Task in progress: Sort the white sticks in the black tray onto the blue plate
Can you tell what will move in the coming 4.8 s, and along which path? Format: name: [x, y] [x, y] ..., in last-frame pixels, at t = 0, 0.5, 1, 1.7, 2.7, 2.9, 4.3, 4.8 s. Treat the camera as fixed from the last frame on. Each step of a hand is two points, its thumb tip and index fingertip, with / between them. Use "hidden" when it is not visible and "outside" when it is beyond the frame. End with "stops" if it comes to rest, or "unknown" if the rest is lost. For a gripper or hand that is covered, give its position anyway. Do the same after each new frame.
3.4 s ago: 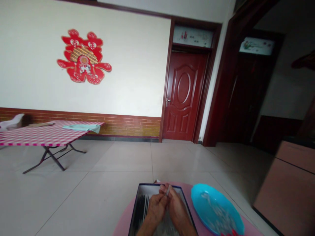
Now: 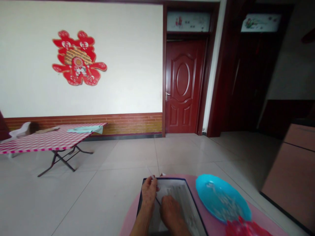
clear pen barrel: [151, 176] [155, 178] [157, 179] [165, 180] [168, 183] [165, 179] [168, 186] [171, 184]
thin black pen refill: [158, 202] [167, 184] [172, 177] [174, 178] hidden hidden hidden hidden
left hand: [157, 177]/[157, 178] [156, 174]/[156, 177] [156, 175]/[155, 178] [162, 177]/[162, 178] [170, 186]/[171, 179] [168, 184]/[169, 176] [169, 185]/[171, 182] [171, 186]/[174, 181]
right hand: [162, 206]/[159, 206] [169, 183]/[166, 185] [181, 174]/[178, 174] [173, 178]/[170, 176] [172, 179]/[169, 177] [176, 175]/[171, 173] [192, 186]/[190, 185] [175, 182]/[175, 180]

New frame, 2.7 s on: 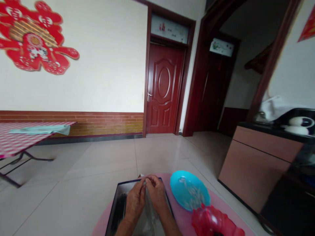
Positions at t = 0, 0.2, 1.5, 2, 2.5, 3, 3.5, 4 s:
left hand: [146, 187]/[148, 179] [144, 185]/[145, 176] [145, 186]/[147, 182] [147, 187]/[150, 181] [146, 188]/[150, 186] [146, 188]/[149, 188] [147, 189]/[150, 190] [147, 191]/[150, 191]
right hand: [149, 179]/[145, 178] [152, 175]/[148, 173] [166, 184]/[165, 182] [151, 182]/[151, 180] [149, 185]/[148, 182] [151, 185]/[149, 188] [153, 182]/[150, 189] [153, 183]/[151, 190]

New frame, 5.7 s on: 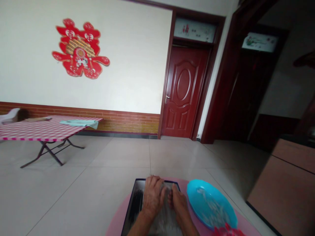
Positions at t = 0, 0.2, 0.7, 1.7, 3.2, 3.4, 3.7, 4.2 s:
clear pen barrel: [167, 187] [164, 180] [152, 183] [142, 177] [157, 178] [158, 179] [157, 182] [163, 184]
left hand: [163, 186]/[165, 182] [157, 180]/[157, 180] [153, 176]/[153, 177] [143, 175]/[145, 173] [158, 185]/[161, 179] [158, 186]/[162, 180] [159, 186]/[162, 181] [161, 187]/[165, 182]
right hand: [173, 183]/[169, 194] [174, 183]/[170, 192] [159, 187]/[154, 203] [150, 209]/[145, 212] [204, 211]/[204, 211] [201, 199]/[201, 201] [177, 177]/[175, 179] [170, 181]/[169, 181]

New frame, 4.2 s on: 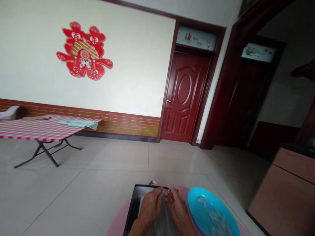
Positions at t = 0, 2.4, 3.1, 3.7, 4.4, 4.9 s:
clear pen barrel: [163, 191] [162, 194] [159, 224] hidden hidden hidden
left hand: [161, 195]/[165, 190] [161, 195]/[161, 207] [152, 234]/outside outside [143, 182]/[145, 179] [142, 182]/[143, 178]
right hand: [171, 189]/[170, 189] [168, 189]/[163, 186] [152, 221]/[151, 220] [158, 217]/[154, 215] [148, 220]/[143, 220] [148, 222]/[147, 217]

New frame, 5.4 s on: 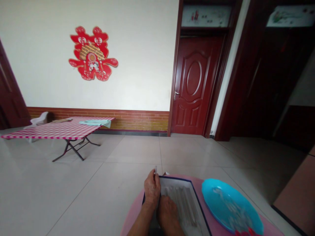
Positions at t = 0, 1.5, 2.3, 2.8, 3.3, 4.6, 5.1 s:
clear pen barrel: [156, 172] [168, 178] [168, 176] [170, 178] [171, 180] [178, 186] [177, 186]
left hand: [155, 174]/[156, 169] [169, 182]/[172, 178] [168, 179]/[169, 172] [172, 182]/[175, 178] [172, 184]/[177, 179] [175, 186]/[179, 183] [176, 188]/[179, 183]
right hand: [163, 201]/[158, 203] [188, 173]/[184, 172] [180, 173]/[177, 168] outside outside [182, 185]/[182, 182] [180, 185]/[180, 181]

